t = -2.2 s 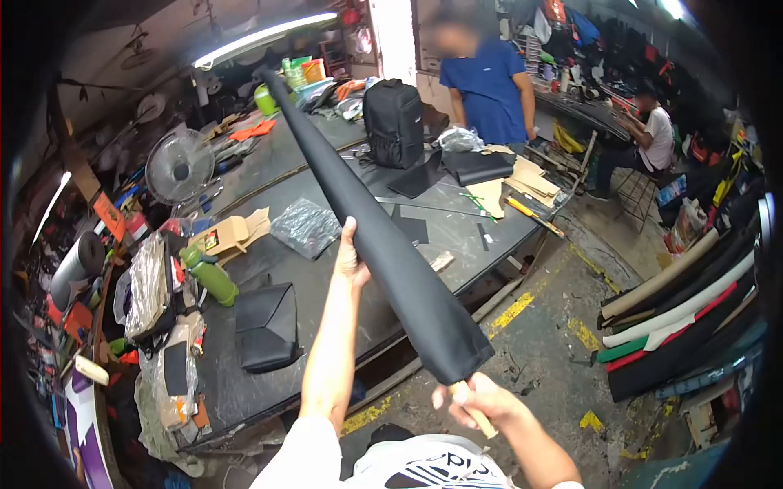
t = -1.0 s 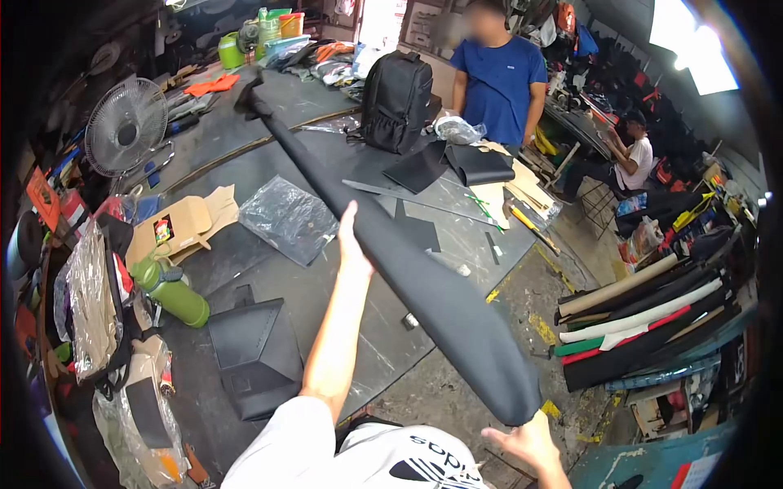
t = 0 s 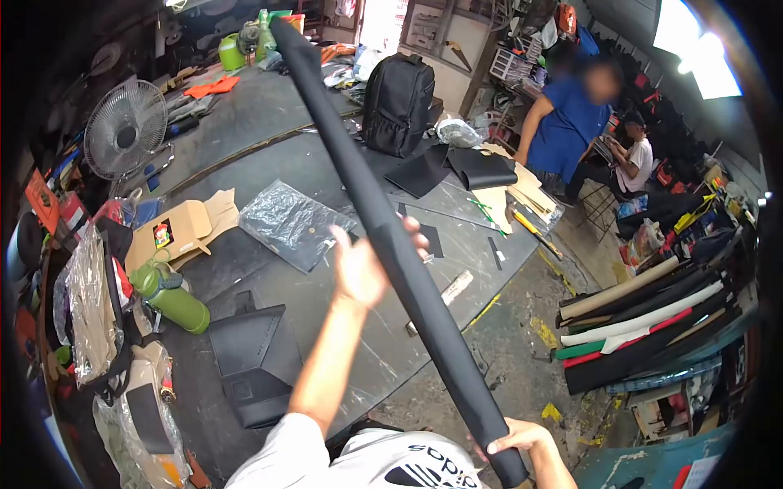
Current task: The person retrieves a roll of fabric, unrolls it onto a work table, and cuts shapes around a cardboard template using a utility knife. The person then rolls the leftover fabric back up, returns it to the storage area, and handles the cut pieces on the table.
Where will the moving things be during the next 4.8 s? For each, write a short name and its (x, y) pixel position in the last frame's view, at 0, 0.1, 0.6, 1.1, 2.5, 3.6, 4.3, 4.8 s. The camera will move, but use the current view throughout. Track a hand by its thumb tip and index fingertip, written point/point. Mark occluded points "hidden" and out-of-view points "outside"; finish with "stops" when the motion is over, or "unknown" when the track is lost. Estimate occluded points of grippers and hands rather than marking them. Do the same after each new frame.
black fabric roll: (389, 242) (381, 264) (377, 302) (393, 302) (490, 380) (590, 286) (638, 239) (665, 263)
left hand: (337, 227)/(401, 217) (303, 198)/(362, 196) (372, 284)/(392, 293) (297, 200)/(347, 174) (357, 166)/(366, 168) (644, 164)/(637, 155) (686, 180)/(681, 182) (686, 266)/(682, 266)
right hand: (487, 450)/(473, 434) (488, 447)/(491, 423) (523, 458)/(545, 454) (538, 472)/(550, 467) (555, 458)/(546, 456) (550, 356)/(549, 354) (601, 299)/(597, 298) (632, 300)/(631, 297)

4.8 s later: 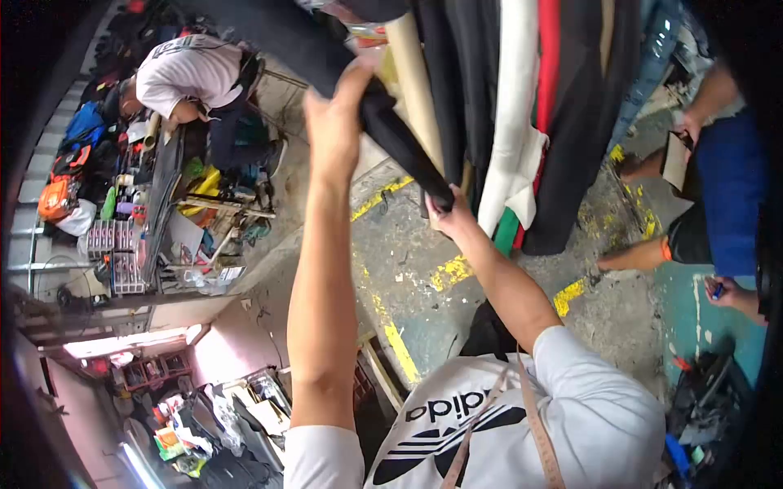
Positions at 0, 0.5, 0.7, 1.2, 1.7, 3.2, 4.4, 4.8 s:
left hand: (360, 58)/(361, 63) (439, 322)/(437, 318) (426, 422)/(427, 426) (473, 432)/(468, 424) outside/(446, 487) unknown
right hand: (447, 184)/(437, 186) (484, 161)/(472, 164) (507, 266)/(514, 271) (461, 337)/(462, 327) (485, 406)/(489, 401) unknown

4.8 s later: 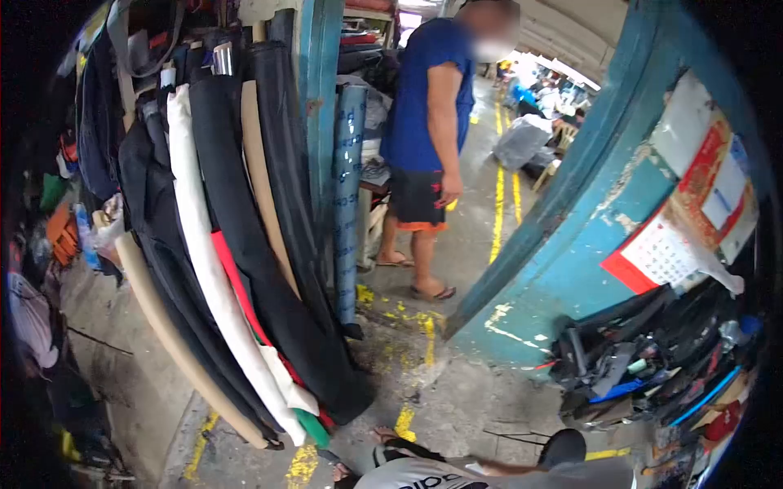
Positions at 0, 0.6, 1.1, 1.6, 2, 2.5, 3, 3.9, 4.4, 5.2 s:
left hand: outside/(329, 486) outside outside outside outside outside unknown
right hand: (468, 461)/(460, 457) (357, 394)/(359, 394) (383, 487)/(387, 486) unknown

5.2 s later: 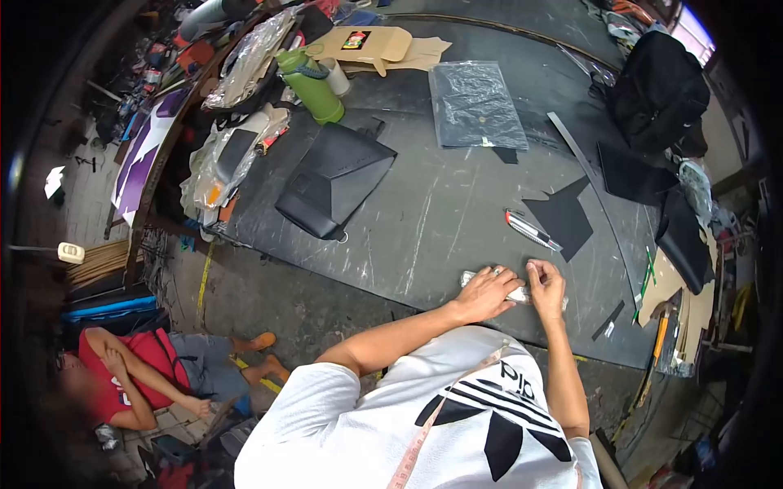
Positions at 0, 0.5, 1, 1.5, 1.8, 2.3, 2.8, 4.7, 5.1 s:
angular black fabric scrap: (563, 218) (563, 218) (563, 218) (571, 220) (570, 224) (489, 178) (474, 246) (171, 182) hidden
narrow black fabric strip: (608, 320) (608, 320) (608, 320) (608, 320) (608, 320) (606, 317) (547, 256) hidden hidden
small white eraser: (609, 329) (609, 329) (609, 329) (609, 328) (625, 329) stops
silver metal bar weight: (511, 291) (516, 290) (527, 295) (517, 293) stops
left hand: (513, 306)/(520, 282) (517, 307)/(517, 281) (525, 291)/(518, 278) (555, 214)/(549, 192) (561, 217)/(556, 197) (480, 165)/(477, 161) (463, 241)/(458, 229) (181, 177)/(172, 181) (190, 157)/(179, 159)
right hand: (531, 265)/(531, 263) (524, 267)/(525, 267) (555, 262)/(556, 258) (605, 326)/(615, 322) (624, 322)/(635, 320) (606, 316)/(617, 314) (553, 269)/(554, 270) (342, 233)/(382, 229) unknown

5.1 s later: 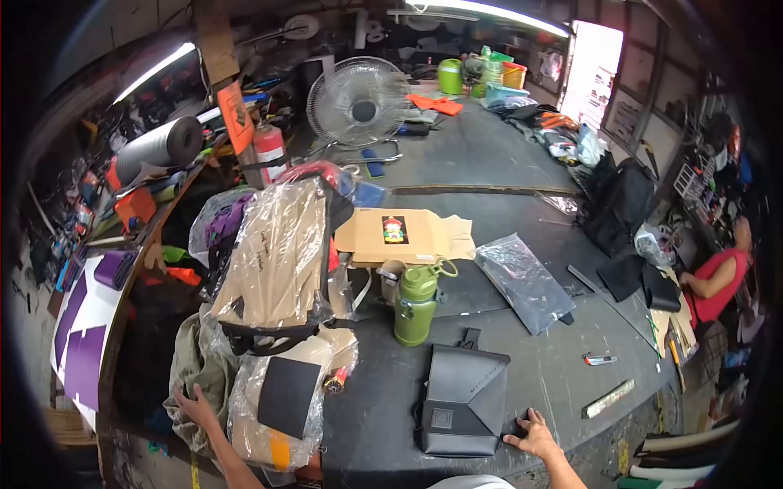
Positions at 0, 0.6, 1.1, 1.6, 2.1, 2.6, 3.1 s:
left hand: (193, 385)/(173, 385) (393, 396)/(392, 396) (476, 455)/(479, 460) (517, 441)/(515, 437) (542, 400)/(535, 396) (424, 334)/(380, 310) (445, 301)/(407, 278)

